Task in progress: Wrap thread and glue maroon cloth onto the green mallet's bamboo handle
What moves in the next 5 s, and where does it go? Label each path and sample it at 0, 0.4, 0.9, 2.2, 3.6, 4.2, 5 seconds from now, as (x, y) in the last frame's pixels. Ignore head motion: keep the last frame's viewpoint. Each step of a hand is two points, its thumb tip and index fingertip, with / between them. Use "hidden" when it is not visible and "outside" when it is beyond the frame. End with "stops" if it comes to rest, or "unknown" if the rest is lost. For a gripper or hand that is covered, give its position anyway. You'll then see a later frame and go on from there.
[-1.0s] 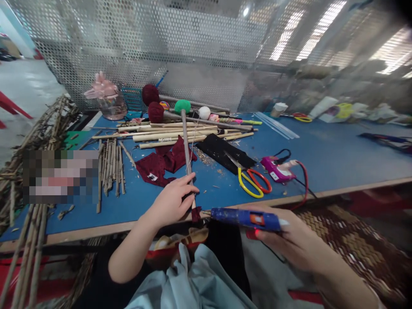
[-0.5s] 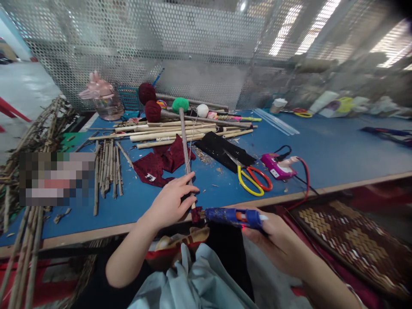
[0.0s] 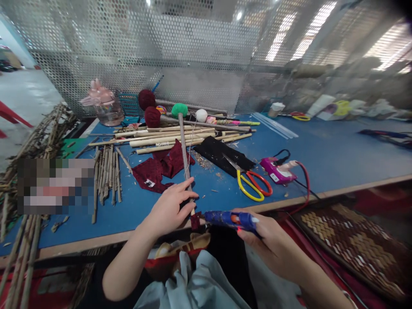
green-headed bamboo mallet: (185, 160) (186, 160) (185, 160) (185, 160) (179, 159) (167, 152) (190, 150)
blue hot glue gun: (232, 221) (232, 224) (231, 226) (257, 202) (244, 147) stops
left hand: (194, 204)/(200, 197) (194, 204)/(200, 197) (194, 204)/(200, 197) (193, 203)/(199, 197) (164, 198)/(165, 191) (137, 222)/(126, 208) (146, 199)/(137, 184)
right hand: (243, 230)/(231, 216) (242, 233)/(229, 220) (240, 237)/(226, 220) (263, 214)/(252, 193) (181, 179)/(173, 175) (167, 162)/(161, 159) (180, 162)/(177, 159)

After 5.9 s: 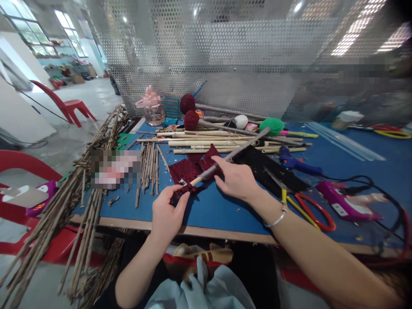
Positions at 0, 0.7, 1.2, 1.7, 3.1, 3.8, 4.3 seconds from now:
green-headed bamboo mallet: (229, 158) (229, 155) (235, 152) (240, 160) (241, 159) (237, 158) (235, 156)
left hand: (186, 194)/(184, 189) (187, 196)/(185, 192) (188, 198)/(187, 194) (198, 203)/(194, 199) (185, 186)/(182, 172) (203, 207)/(193, 184) (196, 203)/(194, 201)
right hand: (216, 175)/(212, 162) (196, 187)/(194, 188) (212, 156)/(215, 146) (227, 160)/(224, 175) (220, 168)/(222, 174) (218, 170)/(221, 174) (219, 171)/(221, 171)

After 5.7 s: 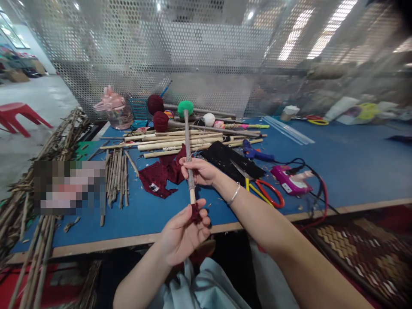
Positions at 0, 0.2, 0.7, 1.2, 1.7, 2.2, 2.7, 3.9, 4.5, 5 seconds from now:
green-headed bamboo mallet: (189, 156) (190, 155) (188, 157) (194, 165) (194, 165) (191, 158) (183, 166) (185, 161) (180, 150) (182, 161)
gray thread: hidden hidden hidden hidden hidden hidden (188, 146) (199, 151) (185, 147) (187, 147)
left hand: (192, 205)/(202, 201) (195, 206)/(201, 204) (179, 199)/(187, 191) (180, 205)/(180, 192) (184, 159)/(184, 152) (179, 159)/(183, 152) (176, 165)/(183, 154) (186, 165)/(184, 155) (181, 160)/(180, 153) (183, 161)/(179, 151)
right hand: (182, 164)/(182, 164) (184, 163)/(183, 163) (182, 167)/(181, 166) (227, 180)/(227, 177) (201, 159)/(205, 167) (185, 153)/(186, 158) (184, 154)/(185, 158) (228, 130)/(225, 129) (214, 113)/(211, 112) unknown

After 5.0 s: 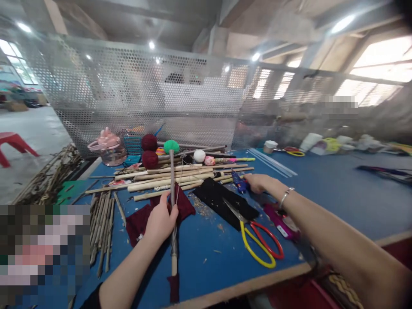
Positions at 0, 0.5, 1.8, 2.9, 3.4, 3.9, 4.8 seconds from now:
green-headed bamboo mallet: (173, 203) (173, 204) (172, 207) (173, 205) (173, 213) (172, 207) (73, 186)
blue hot glue gun: hidden (241, 176) (247, 182) stops
gray thread: (178, 189) (179, 189) (177, 197) (178, 191) (177, 193) hidden hidden
left hand: (175, 206)/(171, 193) (175, 205)/(171, 193) (164, 207)/(166, 188) (167, 203)/(171, 188) (167, 190)/(164, 187) (174, 198)/(177, 201) (134, 180)/(131, 181)

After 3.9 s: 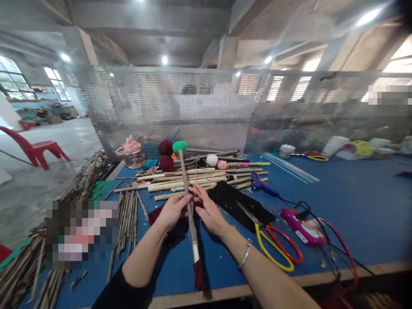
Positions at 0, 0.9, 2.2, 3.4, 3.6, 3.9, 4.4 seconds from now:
green-headed bamboo mallet: (189, 204) (116, 180) (245, 217) (185, 207) (184, 207) (188, 196) (194, 192)
left hand: (192, 195)/(193, 199) (160, 178)/(156, 179) (256, 246)/(268, 224) (220, 234)/(226, 229) (219, 234)/(224, 229) (217, 225)/(220, 218) (220, 211)/(229, 201)
right hand: (198, 208)/(194, 185) (220, 191)/(213, 198) (331, 243)/(325, 230) (256, 237)/(239, 227) (245, 243)/(234, 233) (234, 229)/(226, 221) (234, 229)/(242, 206)

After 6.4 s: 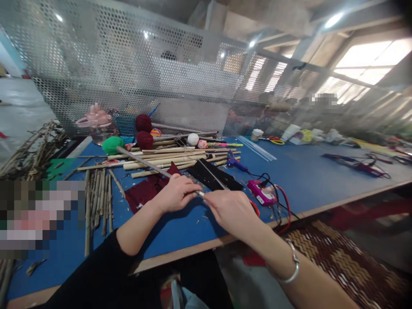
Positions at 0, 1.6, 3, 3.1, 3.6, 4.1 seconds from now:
gray thread: (214, 176) hidden (219, 184) (217, 184) (204, 184) (212, 185)
left hand: (197, 194)/(202, 190) (200, 202)/(200, 198) (195, 191)/(198, 184) (196, 192)/(199, 185) (200, 198)/(201, 190) (196, 193)/(199, 186)

